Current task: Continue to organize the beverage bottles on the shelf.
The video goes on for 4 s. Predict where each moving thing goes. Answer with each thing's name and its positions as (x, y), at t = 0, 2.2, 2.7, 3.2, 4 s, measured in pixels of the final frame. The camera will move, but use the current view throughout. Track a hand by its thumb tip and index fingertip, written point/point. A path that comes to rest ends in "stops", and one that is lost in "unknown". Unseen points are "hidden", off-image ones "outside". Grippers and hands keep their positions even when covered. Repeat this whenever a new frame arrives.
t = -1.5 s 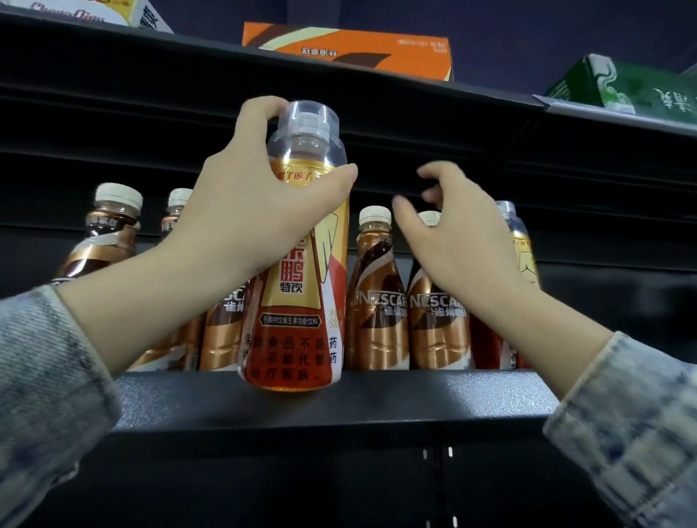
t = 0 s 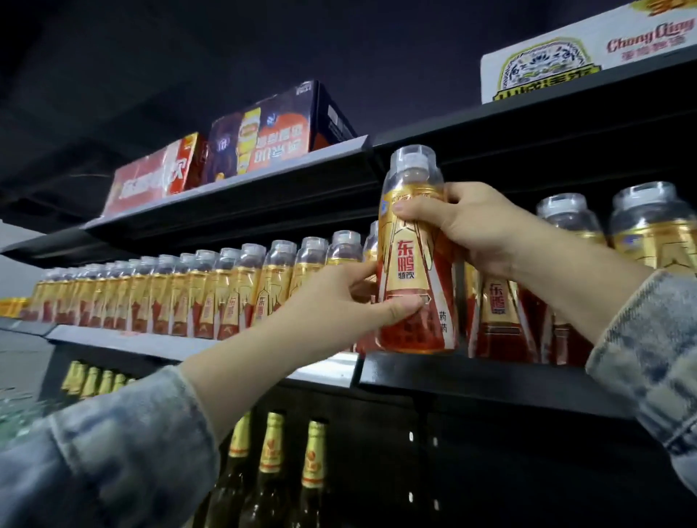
gold and red Dongpeng energy drink bottle: (416, 253) (434, 288) stops
right hand: (385, 213)/(397, 208) (441, 176)/(448, 179) (654, 180)/(684, 143) outside outside

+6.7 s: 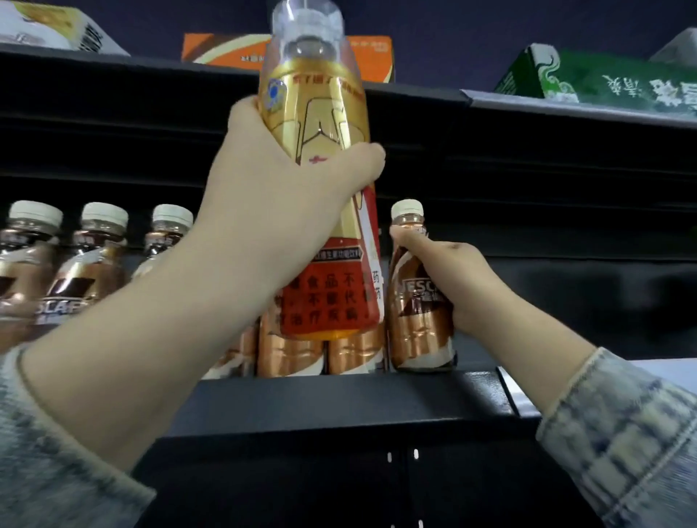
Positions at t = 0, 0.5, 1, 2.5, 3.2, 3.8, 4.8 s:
brown Nescafe coffee bottle: (418, 290) (415, 299) (372, 332) hidden hidden hidden hidden
gold and red Dongpeng energy drink bottle: hidden hidden (260, 287) outside outside outside outside
right hand: (383, 230)/(390, 257) (385, 244)/(395, 281) (186, 148)/(235, 180) outside outside outside outside

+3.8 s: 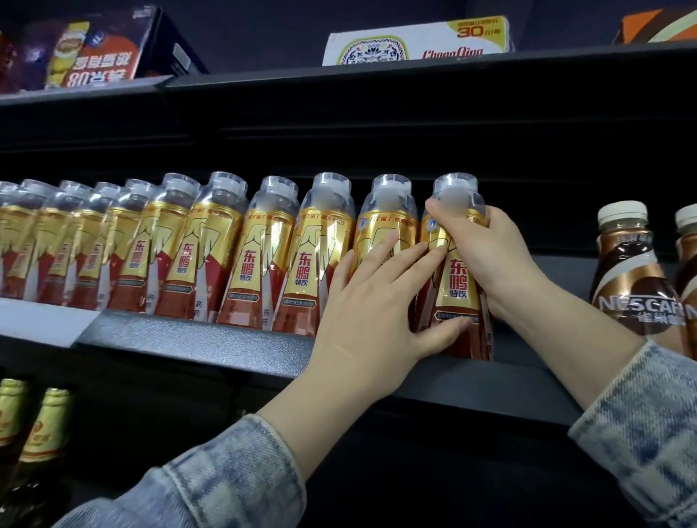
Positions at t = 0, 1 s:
left hand: (472, 311)/(442, 237) (237, 308)/(242, 237)
right hand: (426, 201)/(440, 209) (401, 203)/(473, 218)

